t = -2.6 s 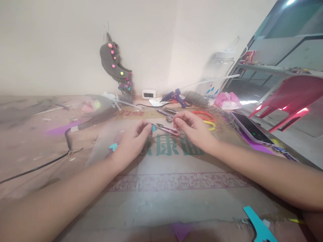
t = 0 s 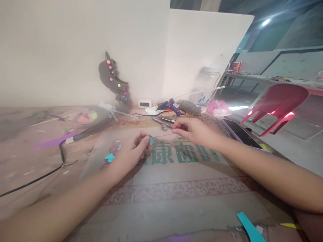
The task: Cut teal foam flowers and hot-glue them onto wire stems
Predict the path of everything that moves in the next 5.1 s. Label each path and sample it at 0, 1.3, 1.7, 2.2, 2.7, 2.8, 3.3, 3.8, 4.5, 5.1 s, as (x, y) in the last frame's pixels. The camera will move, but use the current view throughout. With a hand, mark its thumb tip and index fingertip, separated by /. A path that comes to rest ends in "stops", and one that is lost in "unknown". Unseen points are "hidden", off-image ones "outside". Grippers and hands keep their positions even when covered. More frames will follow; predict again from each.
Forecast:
teal foam flower with thin stem: (151, 140) (144, 137) (142, 134) (143, 134) (144, 135) (144, 135) (144, 135) (148, 137) (153, 139) (155, 137)
yellow-handled scissors: (196, 134) (196, 134) (191, 128) (190, 121) (188, 123) stops
red-handled scissors: (192, 123) (192, 123) (192, 123) (187, 117) stops
left hand: (150, 137)/(149, 144) (145, 134)/(138, 145) (141, 132)/(136, 147) (143, 132)/(138, 147) (142, 132)/(138, 146) (142, 132)/(138, 146) (144, 132)/(138, 148) (149, 134)/(145, 143) (150, 135)/(152, 142) (154, 143)/(154, 148)
right hand: (173, 132)/(175, 135) (199, 147)/(201, 149) (200, 136)/(203, 133) (194, 141)/(186, 131) (215, 189)/(190, 181) (231, 177)/(206, 194) (234, 172)/(202, 159) (196, 170)/(188, 186) (155, 139)/(158, 144) (156, 137)/(158, 142)

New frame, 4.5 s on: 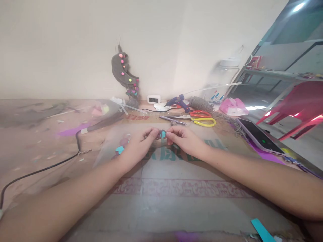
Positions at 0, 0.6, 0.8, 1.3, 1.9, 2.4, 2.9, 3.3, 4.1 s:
teal foam flower with thin stem: (163, 134) (164, 133) (165, 133) (164, 135) (165, 132) (165, 133) (167, 132) (167, 132) (183, 118)
left hand: (161, 130)/(162, 138) (164, 138)/(163, 143) (160, 134)/(160, 141) (161, 134)/(161, 138) (162, 132)/(164, 139) (156, 129)/(155, 136) (155, 127)/(154, 125) (164, 133)/(165, 139) (142, 120)/(144, 133)
right hand: (165, 134)/(167, 140) (166, 133)/(167, 138) (167, 134)/(168, 138) (167, 135)/(168, 140) (168, 132)/(169, 137) (168, 133)/(169, 138) (170, 131)/(171, 137) (169, 131)/(170, 137) (183, 117)/(184, 126)

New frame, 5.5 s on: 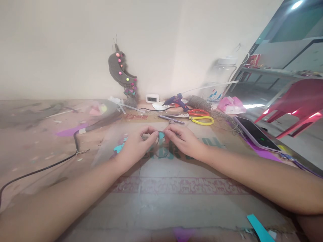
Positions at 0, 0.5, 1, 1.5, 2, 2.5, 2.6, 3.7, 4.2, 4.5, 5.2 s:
teal foam flower with thin stem: (161, 135) (160, 134) (160, 134) (160, 134) (160, 134) (162, 134) (162, 134) (163, 135) (163, 135) (164, 136) (142, 117)
left hand: (157, 133)/(157, 139) (156, 131)/(156, 137) (156, 132)/(156, 137) (156, 132)/(156, 137) (156, 132)/(156, 138) (159, 131)/(159, 138) (158, 130)/(160, 138) (160, 133)/(160, 139) (161, 135)/(161, 140) (163, 139)/(162, 144) (144, 120)/(144, 126)
right hand: (165, 131)/(167, 141) (168, 131)/(161, 131) (167, 133)/(166, 133) (168, 130)/(166, 134) (166, 129)/(168, 136) (165, 133)/(165, 137) (165, 132)/(165, 137) (165, 133)/(166, 137) (165, 132)/(166, 136) (165, 133)/(166, 137) (162, 143)/(159, 145)

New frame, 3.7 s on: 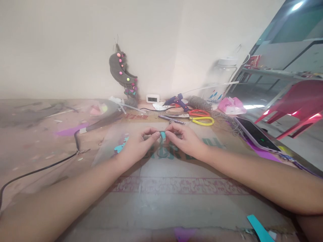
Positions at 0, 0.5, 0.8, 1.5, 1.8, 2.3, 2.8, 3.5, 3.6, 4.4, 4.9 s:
teal foam flower with thin stem: (163, 135) (164, 135) (165, 136) (143, 117) (143, 118) (143, 118) (146, 119) (164, 132) stops
pink thread snips: (164, 134) (164, 134) (164, 134) (164, 134) (173, 125) stops
left hand: (160, 133)/(160, 139) (161, 135)/(162, 140) (164, 139)/(163, 144) (145, 120)/(144, 126) (144, 120)/(144, 126) (144, 121)/(145, 127) (146, 121)/(148, 128) (163, 134)/(159, 139) (163, 135)/(160, 140) (159, 132)/(158, 137) (159, 133)/(158, 138)
right hand: (165, 133)/(167, 137) (165, 132)/(167, 136) (165, 133)/(167, 137) (162, 143)/(159, 145) (174, 116)/(170, 121) (175, 184)/(156, 165) (172, 182)/(163, 188) (166, 134)/(164, 133) (167, 135)/(165, 137) (165, 139)/(164, 140) (165, 139)/(163, 138)

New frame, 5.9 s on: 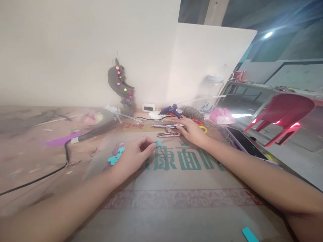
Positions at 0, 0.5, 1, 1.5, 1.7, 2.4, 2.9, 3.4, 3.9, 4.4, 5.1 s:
teal foam flower with thin stem: (158, 144) (159, 143) (158, 142) (155, 139) (155, 140) (155, 139) (155, 139) (155, 139) (156, 140) (155, 140) (152, 137)
blue hot glue gun: (171, 110) (171, 109) (177, 101) (183, 136) (181, 144) (176, 146) (176, 147) (176, 147) (176, 147) (177, 147) (188, 121)
left hand: (157, 144)/(154, 150) (157, 143)/(154, 150) (156, 142)/(153, 149) (154, 141)/(151, 147) (154, 141)/(151, 146) (153, 141)/(150, 147) (153, 142)/(151, 147) (153, 142)/(151, 147) (153, 142)/(151, 146) (153, 141)/(151, 147) (152, 138)/(149, 144)
right hand: (178, 126)/(174, 124) (173, 115)/(175, 109) (175, 109)/(178, 113) (182, 142)/(184, 145) (178, 149)/(181, 149) (176, 150)/(180, 150) (177, 150)/(181, 151) (176, 150)/(182, 151) (176, 150)/(182, 151) (177, 150)/(183, 151) (188, 126)/(187, 139)

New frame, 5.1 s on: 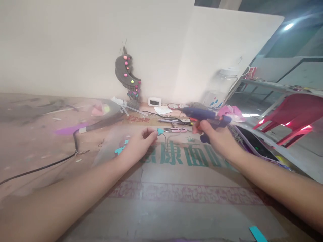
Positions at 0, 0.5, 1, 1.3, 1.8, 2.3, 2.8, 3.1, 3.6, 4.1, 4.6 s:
teal foam flower with thin stem: (160, 132) (162, 133) (162, 134) (162, 134) (163, 134) (164, 135) (164, 139) (165, 140) stops
blue hot glue gun: (206, 116) (178, 99) (175, 104) stops
left hand: (159, 133)/(156, 138) (161, 134)/(157, 141) (160, 135)/(157, 141) (159, 135)/(157, 141) (160, 134)/(158, 140) (161, 137)/(158, 142) (162, 140)/(159, 146) (164, 142)/(160, 147) (165, 142)/(161, 148) (168, 147)/(164, 149) (165, 146)/(163, 151)
right hand: (198, 122)/(196, 135) (175, 104)/(177, 105) (176, 110)/(178, 108) (180, 112)/(181, 110) (164, 139)/(173, 133) (168, 139)/(169, 135) (168, 138)/(170, 140) (168, 138)/(170, 141) (168, 138)/(169, 142) (168, 138)/(169, 143) (167, 140)/(169, 145)

